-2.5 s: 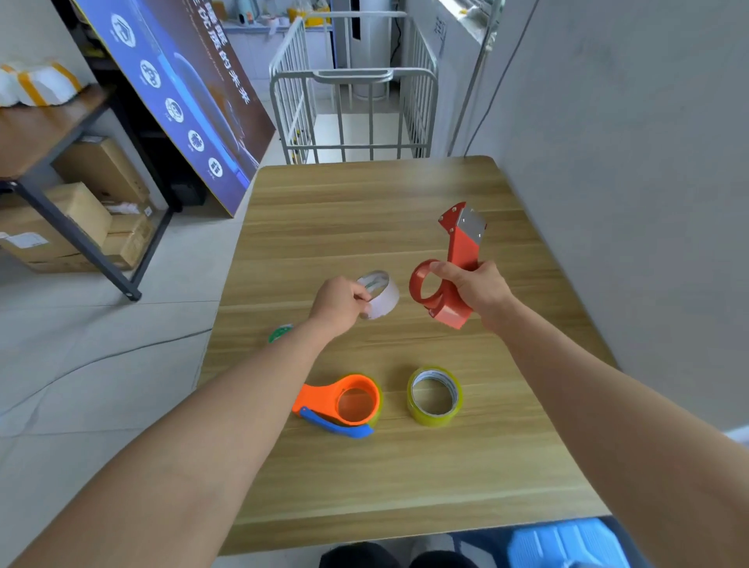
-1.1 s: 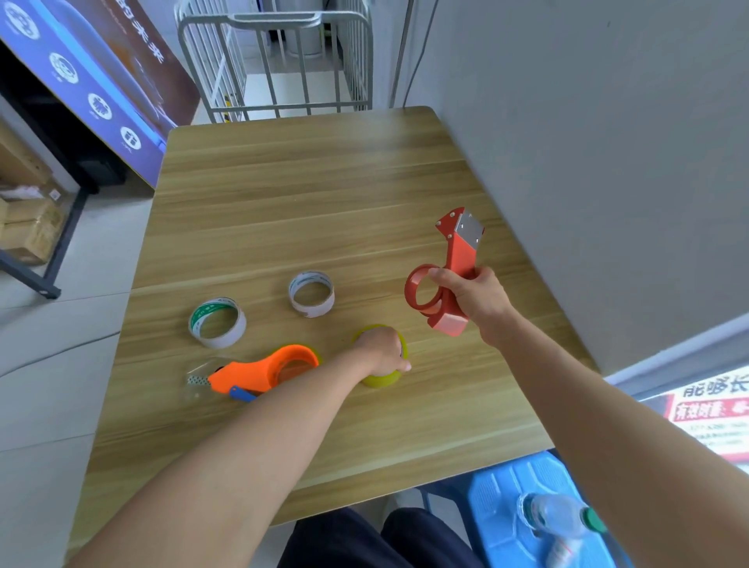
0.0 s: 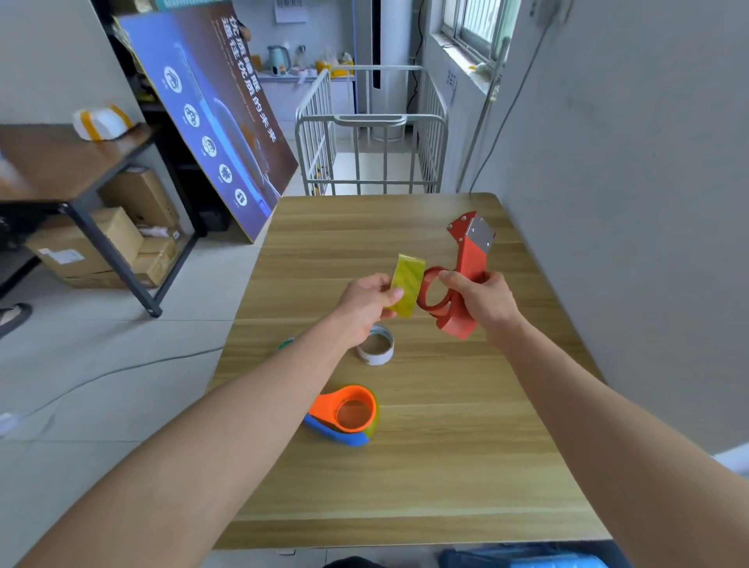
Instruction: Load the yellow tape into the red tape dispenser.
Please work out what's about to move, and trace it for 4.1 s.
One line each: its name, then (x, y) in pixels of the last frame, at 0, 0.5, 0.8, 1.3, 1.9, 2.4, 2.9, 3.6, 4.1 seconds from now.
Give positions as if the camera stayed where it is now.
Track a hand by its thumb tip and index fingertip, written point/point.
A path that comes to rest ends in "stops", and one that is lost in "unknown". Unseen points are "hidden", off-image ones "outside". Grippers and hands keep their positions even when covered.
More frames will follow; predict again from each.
red tape dispenser: (463, 276) (436, 264) (424, 262) (416, 261) (408, 263) (409, 268) (416, 266) (395, 273) (394, 276)
yellow tape roll: (406, 286) (377, 275) (370, 275) (366, 271) (361, 271) (348, 273) (356, 291) stops
left hand: (401, 292)/(405, 288) (379, 269)/(383, 271) (366, 273)/(372, 272) (364, 276)/(373, 272) (360, 276)/(368, 272) (349, 290)/(347, 268) (342, 302)/(361, 276) (351, 270)/(347, 273) (356, 268)/(353, 272)
right hand: (440, 274)/(456, 285) (410, 263)/(434, 266) (399, 262)/(419, 265) (390, 264)/(416, 263) (384, 267)/(414, 262) (386, 275)/(415, 267) (391, 272)/(426, 262) (371, 282)/(399, 271) (366, 287)/(397, 273)

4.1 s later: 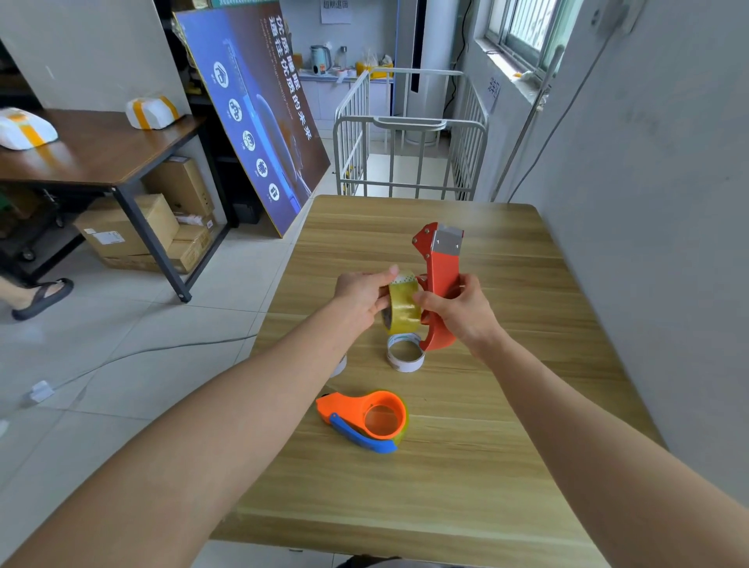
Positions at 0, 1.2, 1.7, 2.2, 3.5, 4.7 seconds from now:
red tape dispenser: (440, 285) (432, 284) (424, 312) (416, 313) (402, 322) (432, 355)
yellow tape roll: (403, 303) (399, 296) (408, 283) (401, 286) hidden hidden
left hand: (402, 274)/(396, 277) (397, 255)/(412, 282) (396, 272)/(407, 268) (393, 273)/(400, 270) (376, 273)/(386, 271) (345, 226)/(341, 220)
right hand: (412, 294)/(443, 281) (408, 315)/(409, 285) (414, 348)/(401, 320) (409, 354)/(392, 317) (396, 355)/(383, 333) (423, 366)/(415, 360)

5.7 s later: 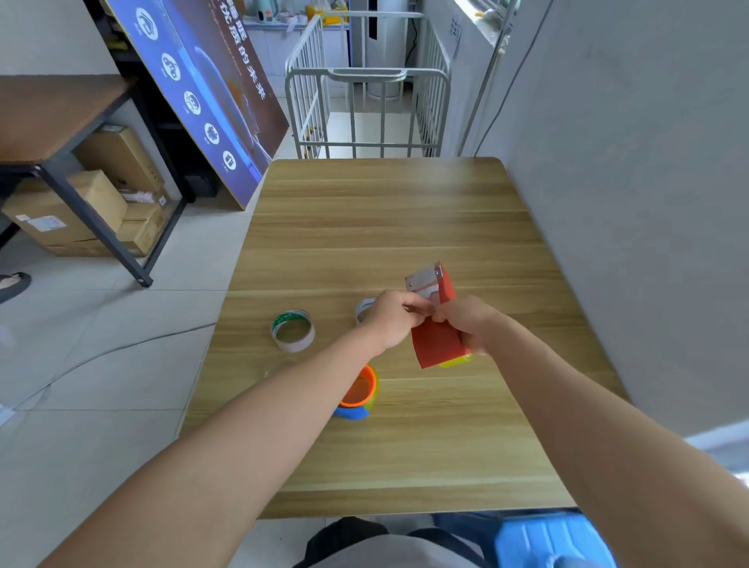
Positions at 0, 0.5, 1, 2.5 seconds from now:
red tape dispenser: (435, 321) (451, 360) (448, 366) (443, 361)
yellow tape roll: (454, 357) (481, 396) (482, 385) hidden
left hand: (416, 321)/(431, 308) (430, 361)/(434, 358) (413, 389)/(416, 382) (408, 403)/(418, 396)
right hand: (438, 324)/(428, 315) (455, 365)/(455, 364) (444, 391)/(450, 376) (442, 376)/(456, 361)

